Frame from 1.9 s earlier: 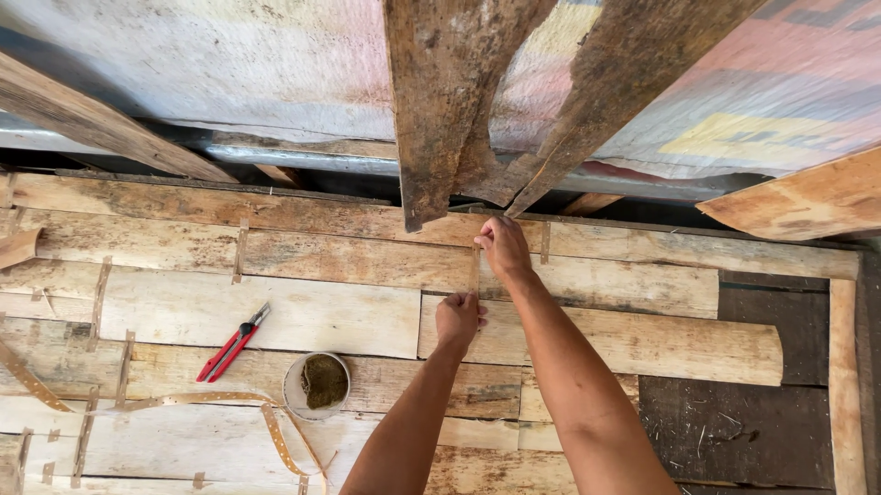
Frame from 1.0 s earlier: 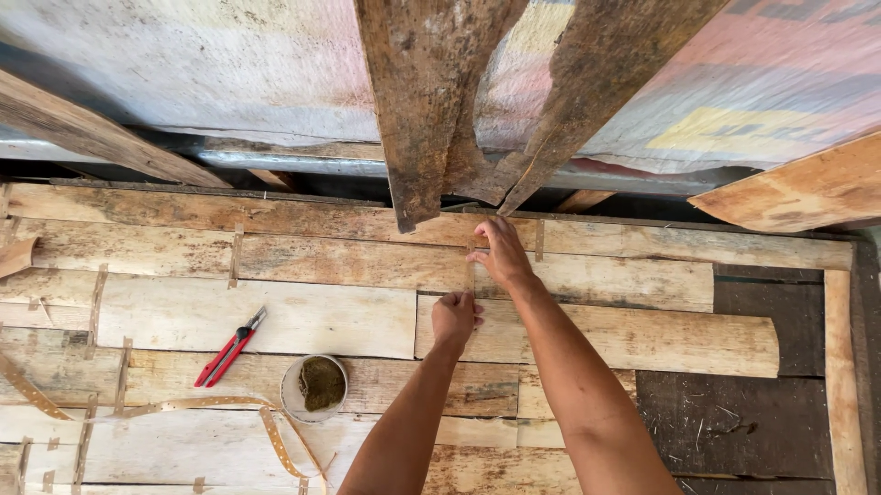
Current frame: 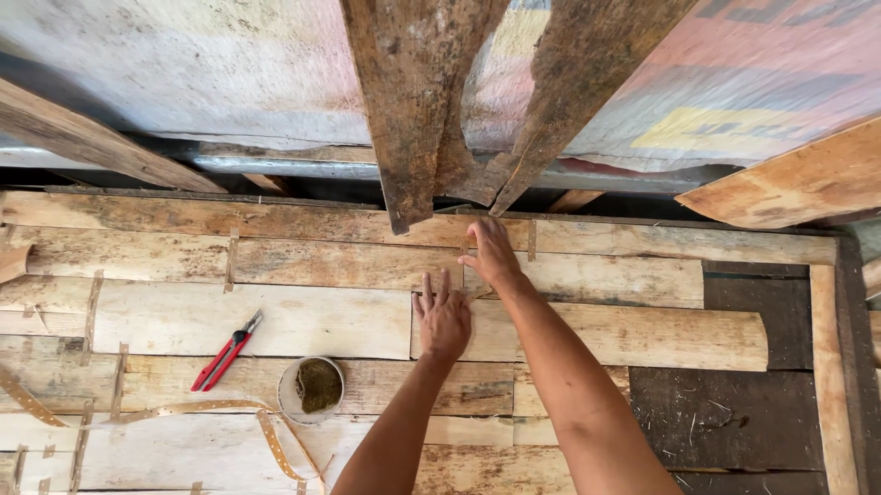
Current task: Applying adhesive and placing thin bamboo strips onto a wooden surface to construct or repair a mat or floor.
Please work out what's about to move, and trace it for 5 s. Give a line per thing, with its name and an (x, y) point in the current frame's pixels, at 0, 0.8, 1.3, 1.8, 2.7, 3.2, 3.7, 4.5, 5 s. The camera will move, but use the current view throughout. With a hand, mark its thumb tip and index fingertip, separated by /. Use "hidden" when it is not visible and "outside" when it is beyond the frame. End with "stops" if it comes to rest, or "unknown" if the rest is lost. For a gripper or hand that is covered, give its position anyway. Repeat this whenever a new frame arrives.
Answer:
short brown tape strip: hidden hidden hidden hidden hidden hidden (437, 381) (357, 412) (320, 398)
left hand: (464, 301)/(461, 302) (462, 306)/(456, 302) (460, 306)/(454, 302) (457, 305)/(454, 305) (455, 309)/(453, 310) (447, 295)/(448, 299) (432, 390)/(434, 389) (345, 433)/(348, 433) (314, 417)/(312, 419)
right hand: (459, 262)/(470, 233) (461, 250)/(478, 238) (462, 253)/(478, 237) (483, 253)/(473, 232) (476, 283)/(474, 247) (503, 276)/(498, 256) (444, 379)/(444, 365) (367, 411)/(368, 390) (333, 385)/(338, 375)

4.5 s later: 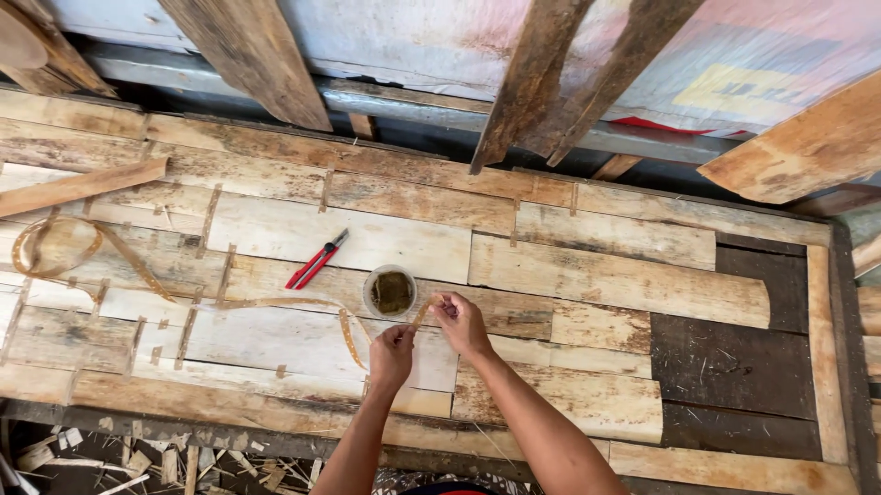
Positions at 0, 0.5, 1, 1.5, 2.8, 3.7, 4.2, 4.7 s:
short brown tape strip: (421, 312) (393, 297) (402, 285) (406, 282) (402, 297) (399, 320) (438, 309) (476, 312)
left hand: (411, 328)/(411, 332) (388, 311)/(384, 315) (393, 303)/(386, 305) (390, 298)/(384, 298) (394, 312)/(387, 309) (388, 339)/(387, 342) (429, 332)/(424, 339) (465, 337)/(460, 346)
right hand: (431, 309)/(432, 295) (405, 287)/(408, 282) (395, 292)/(427, 279) (396, 290)/(423, 280) (404, 286)/(424, 286) (402, 287)/(423, 287) (458, 275)/(452, 287) (487, 293)/(487, 293)

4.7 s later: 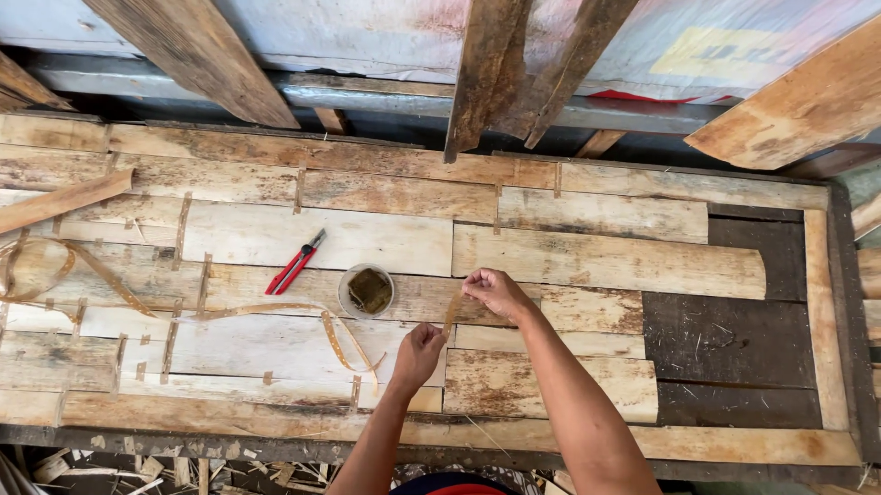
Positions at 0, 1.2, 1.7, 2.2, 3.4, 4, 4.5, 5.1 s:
short brown tape strip: (453, 308) (431, 258) (435, 252) (450, 257) (445, 256) (452, 258) (452, 256) (456, 248)
left hand: (442, 335)/(438, 344) (435, 286)/(432, 288) (437, 277)/(434, 278) (448, 273)/(448, 275) (445, 273)/(447, 274) (449, 275)/(451, 275) (448, 274)/(445, 266) (454, 268)/(450, 273)
right hand: (464, 288)/(465, 287) (448, 254)/(453, 223) (452, 254)/(452, 228) (476, 244)/(461, 228) (471, 243)/(472, 227) (457, 239)/(460, 239) (457, 235)/(461, 237) (456, 222)/(462, 224)

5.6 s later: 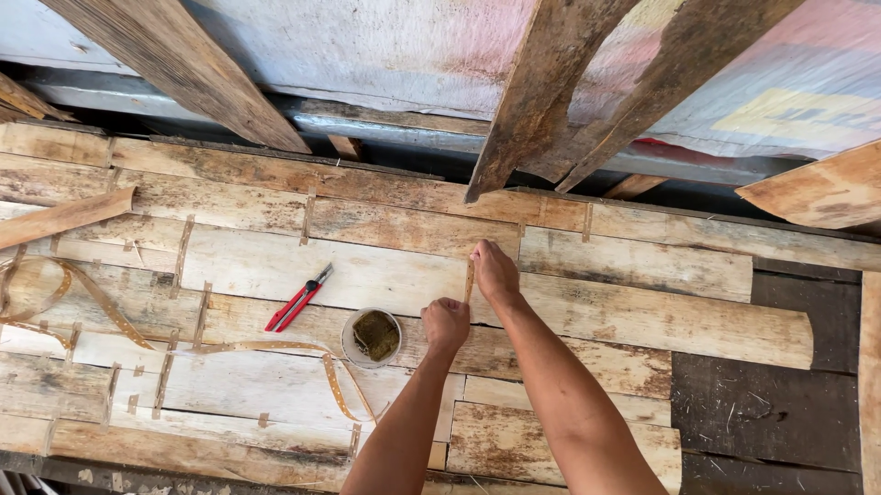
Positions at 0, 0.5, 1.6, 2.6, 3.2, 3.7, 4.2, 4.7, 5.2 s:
left hand: (466, 304)/(461, 311) (465, 306)/(460, 314) (462, 307)/(457, 313) (464, 305)/(459, 313) (467, 304)/(460, 314) (474, 315)/(458, 321) (457, 325)/(451, 298) stops
right hand: (472, 252)/(478, 254) (472, 253)/(479, 255) (476, 252)/(485, 250) (475, 256)/(486, 251) (468, 269)/(482, 254) (466, 271)/(480, 253) (464, 273)/(478, 253) (459, 286)/(474, 258) (462, 299)/(472, 266)

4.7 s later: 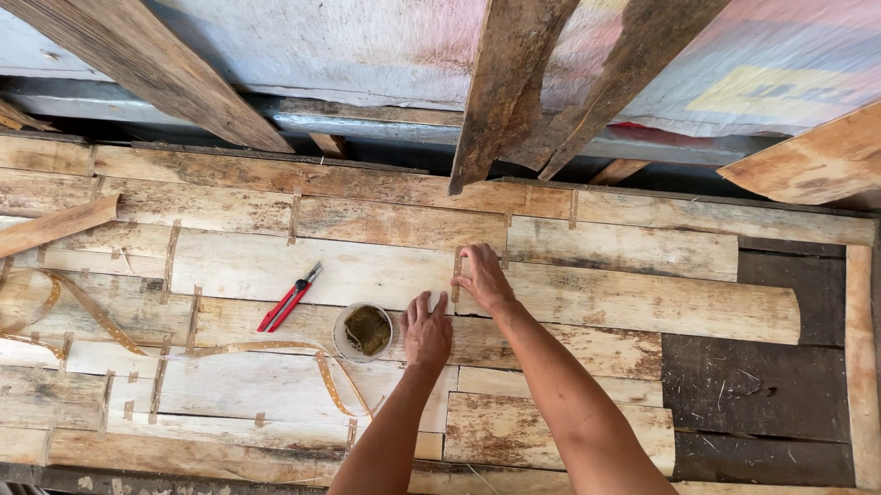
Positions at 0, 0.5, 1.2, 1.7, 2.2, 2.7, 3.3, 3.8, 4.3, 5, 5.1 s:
right hand: (449, 281)/(462, 253) (451, 294)/(461, 261) (456, 300)/(462, 265) (450, 300)/(474, 284) (458, 305)/(474, 279) (448, 299)/(476, 279) (454, 265)/(482, 274) (461, 246)/(474, 271) (459, 255)/(484, 275) (471, 300)/(468, 284) (472, 303)/(469, 289)

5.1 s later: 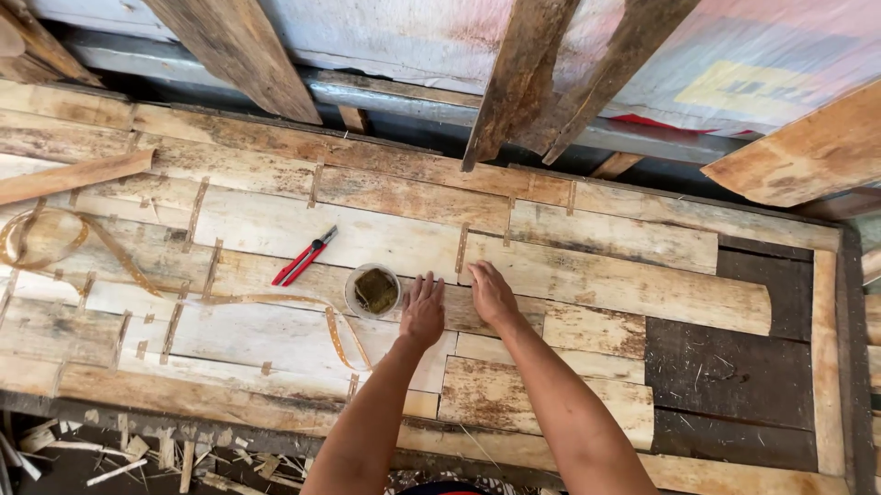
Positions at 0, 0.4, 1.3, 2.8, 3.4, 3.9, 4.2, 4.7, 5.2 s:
short brown tape strip: hidden hidden hidden (375, 287) (376, 288) (363, 301) (361, 308) (385, 305) (444, 321)
left hand: (440, 306)/(440, 280) (427, 350)/(424, 342) (367, 358)/(371, 354) (367, 303)/(366, 313) (365, 302)/(357, 310) (360, 306)/(355, 314) (353, 322)/(349, 332) (369, 335)/(368, 342) (430, 345)/(425, 355)
right hand: (471, 280)/(469, 267) (458, 313)/(463, 313) (376, 361)/(372, 346) (372, 287)/(390, 278) (367, 294)/(391, 276) (366, 288)/(389, 279) (365, 288)/(387, 279) (415, 262)/(411, 263) (457, 298)/(458, 298)

